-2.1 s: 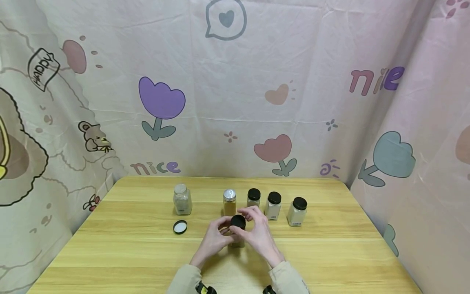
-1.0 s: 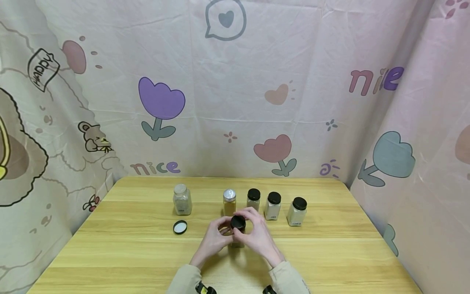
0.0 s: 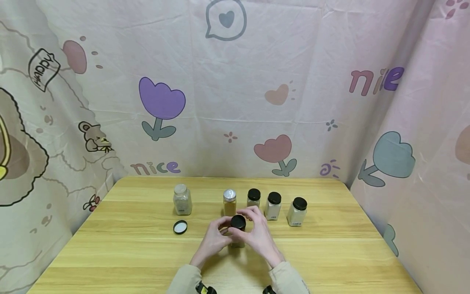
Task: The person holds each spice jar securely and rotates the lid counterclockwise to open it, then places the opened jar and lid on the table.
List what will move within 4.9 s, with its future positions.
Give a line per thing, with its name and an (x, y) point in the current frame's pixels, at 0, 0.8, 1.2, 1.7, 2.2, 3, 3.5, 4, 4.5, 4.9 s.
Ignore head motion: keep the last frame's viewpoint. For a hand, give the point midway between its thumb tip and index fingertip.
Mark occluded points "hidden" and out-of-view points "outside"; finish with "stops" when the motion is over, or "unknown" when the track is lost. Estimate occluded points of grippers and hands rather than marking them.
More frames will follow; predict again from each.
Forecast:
glass jar of reddish-brown spice: (238, 235) (238, 235) (238, 235) (238, 235) (238, 234) (226, 227) (215, 220) (208, 212) (206, 207) (206, 203)
black jar lid with white liner: (238, 222) (238, 222) (238, 222) (238, 221) (240, 219) (241, 215) (234, 221) (225, 226) (219, 228) (215, 227)
left hand: (234, 231) (233, 232) (234, 232) (235, 232) (236, 231) (223, 225) (212, 216) (202, 208) (198, 204) (197, 200)
right hand: (228, 224) (227, 224) (229, 224) (230, 224) (232, 219) (232, 215) (227, 222) (219, 230) (212, 231) (208, 231)

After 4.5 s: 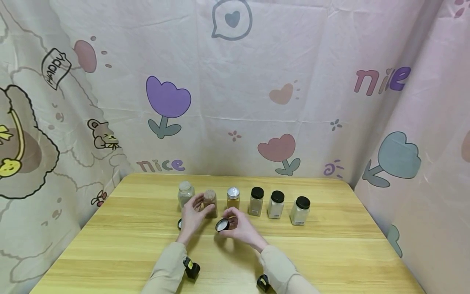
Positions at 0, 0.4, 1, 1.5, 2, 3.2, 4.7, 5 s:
black jar lid with white liner: (222, 225) (218, 224) (215, 222) (210, 222) stops
left hand: (202, 201) (201, 197) (198, 197) (190, 197) (187, 199) (203, 207) (226, 201) (227, 202)
right hand: (216, 228) (212, 227) (208, 226) (204, 225) (202, 224) (237, 221) (247, 218) (246, 218)

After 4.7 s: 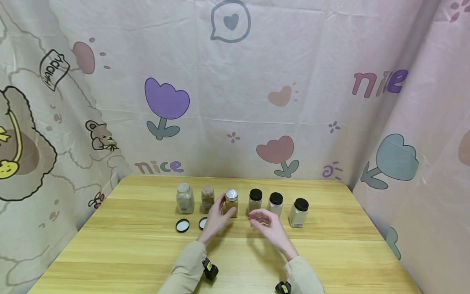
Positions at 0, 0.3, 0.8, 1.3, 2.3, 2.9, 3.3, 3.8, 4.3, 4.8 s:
glass jar of orange-yellow spice: (231, 206) (232, 207) (234, 210) (238, 221) (240, 226) stops
silver jar lid: (231, 194) (232, 197) (234, 199) (238, 210) (241, 215) stops
left hand: (225, 203) (225, 204) (228, 207) (233, 218) (237, 225) stops
right hand: (245, 220) (245, 220) (244, 220) (242, 217) (232, 218) stops

